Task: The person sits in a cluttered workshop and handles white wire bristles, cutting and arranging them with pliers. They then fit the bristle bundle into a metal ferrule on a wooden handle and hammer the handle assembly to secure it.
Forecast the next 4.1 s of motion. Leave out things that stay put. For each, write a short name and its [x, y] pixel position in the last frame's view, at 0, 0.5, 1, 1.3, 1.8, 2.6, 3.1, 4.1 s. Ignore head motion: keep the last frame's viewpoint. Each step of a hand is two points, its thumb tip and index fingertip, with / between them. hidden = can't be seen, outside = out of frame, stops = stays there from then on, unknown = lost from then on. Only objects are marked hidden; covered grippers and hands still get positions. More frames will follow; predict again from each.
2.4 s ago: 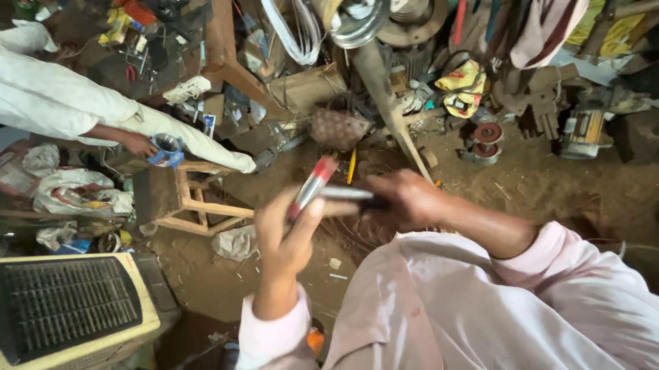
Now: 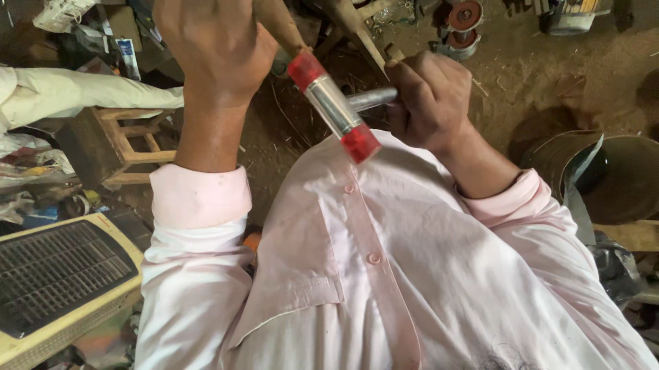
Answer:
metal mallet with red tips: [366, 101] [351, 96] [336, 93] [354, 93] [456, 86] [343, 44] [409, 99] outside
wooden handle: hidden hidden outside outside [266, 16] outside outside [268, 131]
right hand: [390, 95]/[397, 69] [375, 98]/[383, 67] [368, 91]/[372, 60] [374, 99]/[383, 60] [448, 96]/[451, 81] [372, 56]/[367, 30] [382, 69]/[397, 58] outside/[491, 22]

